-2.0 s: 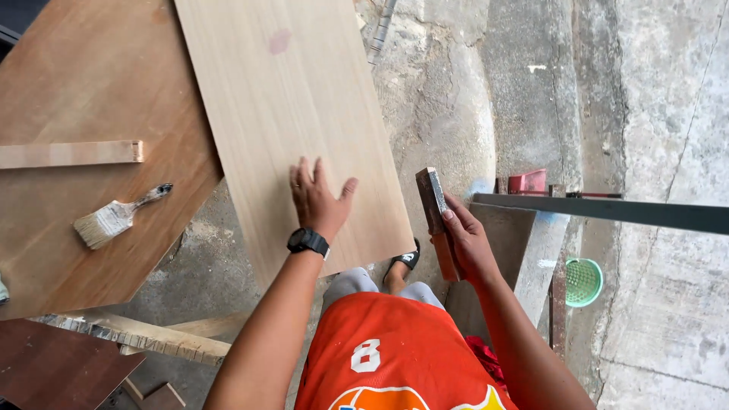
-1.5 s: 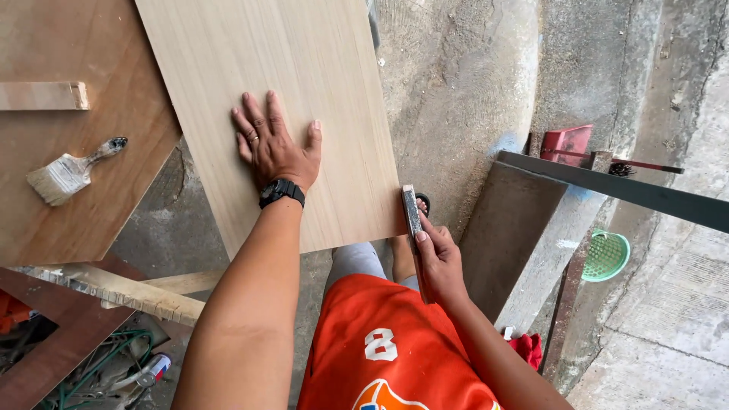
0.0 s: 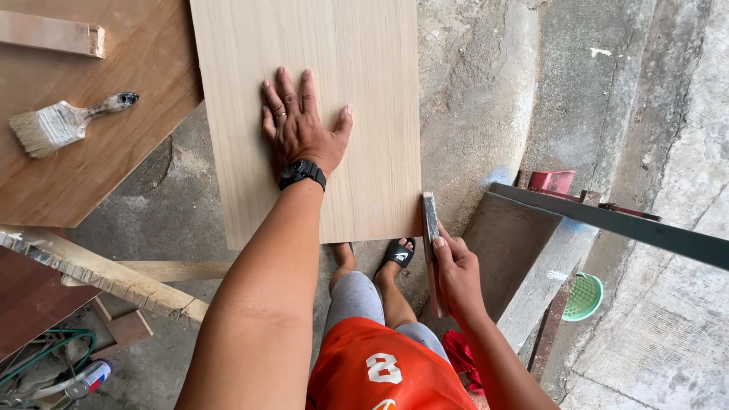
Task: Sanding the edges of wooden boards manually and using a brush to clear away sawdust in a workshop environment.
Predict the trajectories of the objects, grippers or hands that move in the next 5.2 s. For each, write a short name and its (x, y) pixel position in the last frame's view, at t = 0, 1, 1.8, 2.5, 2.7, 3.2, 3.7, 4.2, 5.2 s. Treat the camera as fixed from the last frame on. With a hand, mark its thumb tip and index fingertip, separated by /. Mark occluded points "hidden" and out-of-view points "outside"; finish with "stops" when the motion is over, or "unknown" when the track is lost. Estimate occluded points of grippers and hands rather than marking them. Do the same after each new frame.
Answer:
wooden sanding block with dark sandpaper: (434, 253) (430, 251) (424, 240) (426, 239) (428, 238) (428, 249) (422, 213) (425, 227) (426, 168)
right hand: (438, 239)/(434, 221) (433, 239)/(435, 218) (428, 229)/(427, 212) (430, 227)/(429, 209) (431, 228)/(429, 209) (430, 236)/(430, 217) (425, 212)/(428, 193) (428, 216)/(433, 193) (430, 162)/(432, 142)

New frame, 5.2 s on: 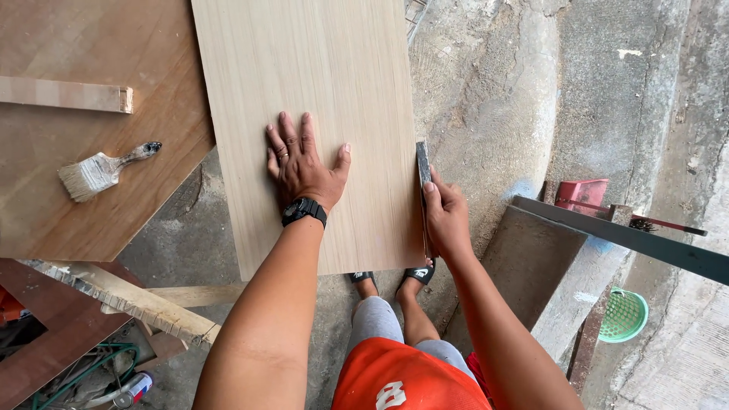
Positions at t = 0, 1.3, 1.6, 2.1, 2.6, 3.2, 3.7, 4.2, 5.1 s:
wooden sanding block with dark sandpaper: (426, 197) (428, 215) (429, 232) (430, 207) (427, 202) (428, 208) (432, 216) (435, 234) (427, 200)
left hand: (345, 152)/(304, 117) (346, 151)/(304, 116) (352, 159)/(308, 120) (350, 254)/(359, 164) (349, 253)/(358, 164) (362, 223)/(363, 163) (360, 215)/(363, 164) (358, 209)/(359, 160) (357, 209)/(358, 160)
right hand: (430, 192)/(431, 172) (430, 204)/(433, 184) (433, 218)/(436, 198) (432, 203)/(435, 182) (431, 196)/(433, 175) (434, 203)/(435, 185) (434, 208)/(436, 188) (435, 219)/(437, 199) (430, 193)/(431, 174)

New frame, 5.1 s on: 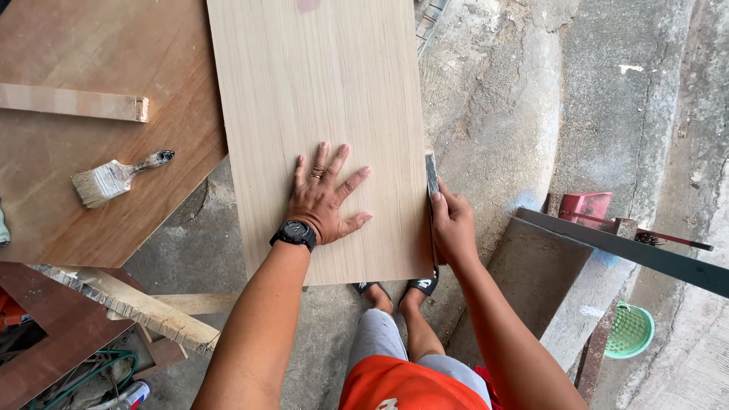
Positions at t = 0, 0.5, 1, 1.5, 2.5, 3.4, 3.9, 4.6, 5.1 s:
wooden sanding block with dark sandpaper: (435, 207) (434, 197) (431, 209) (428, 215) (430, 222) (423, 197) (435, 219) (431, 209) (431, 226)
right hand: (439, 201)/(440, 182) (437, 192)/(438, 173) (434, 206)/(437, 184) (431, 216)/(436, 193) (431, 223)/(440, 198) (412, 206)/(423, 182) (438, 216)/(442, 193) (435, 199)/(430, 185) (434, 212)/(423, 199)

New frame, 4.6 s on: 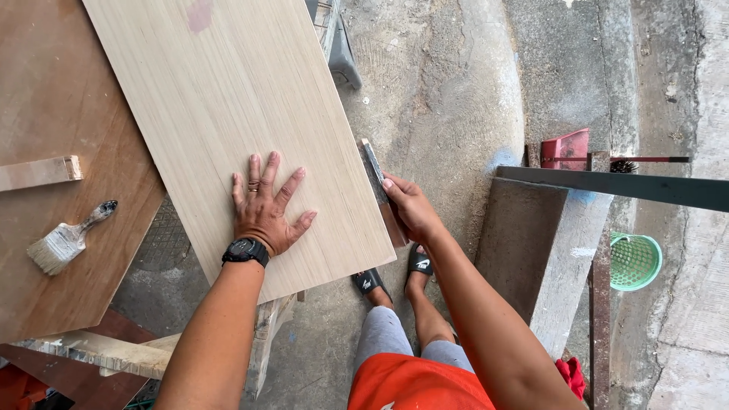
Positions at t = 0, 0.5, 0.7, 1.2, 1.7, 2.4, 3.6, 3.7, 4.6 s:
wooden sanding block with dark sandpaper: (384, 194) (389, 210) (390, 215) (387, 213) (397, 234) (388, 240) (396, 244) (407, 264) (413, 267)
right hand: (383, 183)/(377, 171) (387, 196)/(375, 186) (389, 202)/(378, 192) (389, 203)/(380, 192) (399, 224)/(388, 212) (385, 229)/(373, 215) (400, 238)/(392, 223) (405, 251)/(397, 234) (409, 264)/(410, 237)

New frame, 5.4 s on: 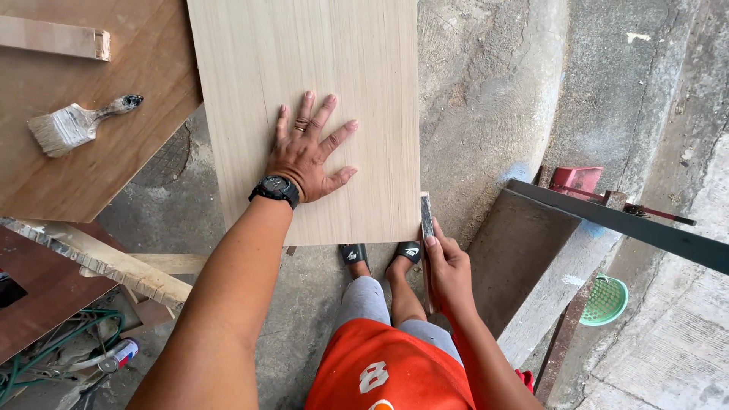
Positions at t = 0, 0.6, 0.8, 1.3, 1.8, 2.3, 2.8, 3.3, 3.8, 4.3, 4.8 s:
wooden sanding block with dark sandpaper: (429, 251) (428, 237) (426, 221) (425, 196) (421, 214) (422, 203) (420, 164) (422, 156) (421, 147) (422, 158) (434, 154)
left hand: (351, 174)/(356, 125) (350, 173)/(356, 123) (350, 174)/(355, 125) (350, 173)/(356, 124) (349, 172)/(354, 124) (350, 172)/(354, 124) (349, 173)/(354, 125) (349, 172)/(354, 125) (347, 172)/(353, 125) (348, 176)/(352, 127) (353, 134)/(339, 86)
right hand: (430, 239)/(435, 218) (427, 224)/(432, 204) (427, 212)/(432, 192) (426, 189)/(431, 168) (426, 201)/(432, 178) (425, 190)/(431, 169) (423, 156)/(427, 138) (423, 145)/(427, 126) (419, 130)/(421, 114) (423, 121)/(425, 121) (438, 116)/(438, 102)

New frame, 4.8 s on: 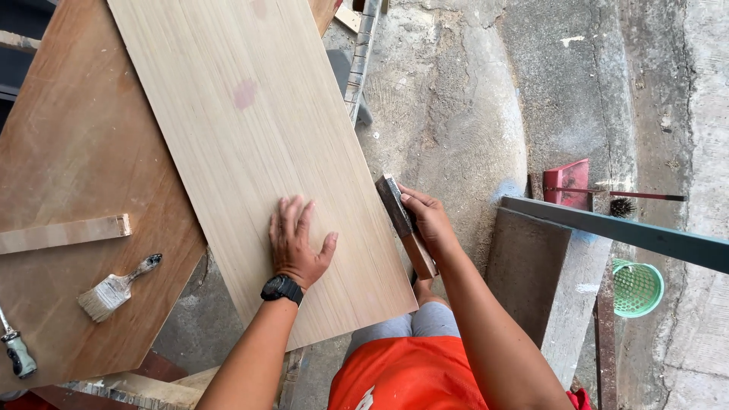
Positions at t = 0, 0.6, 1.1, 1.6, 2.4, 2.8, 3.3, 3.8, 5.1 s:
wooden sanding block with dark sandpaper: (407, 227) (401, 218) (387, 202) (390, 209) (380, 187) (376, 183) (388, 209) (393, 219) (377, 188)
left hand: (334, 233)/(312, 201) (328, 184)/(290, 154) stops
right hand: (400, 196)/(397, 183) (401, 184)/(394, 170) (386, 178)/(381, 162) (387, 176)/(381, 160) (380, 163)/(375, 146) (376, 161)/(372, 144) (380, 183)/(377, 164) (388, 196)/(383, 179) (373, 164)/(370, 148)

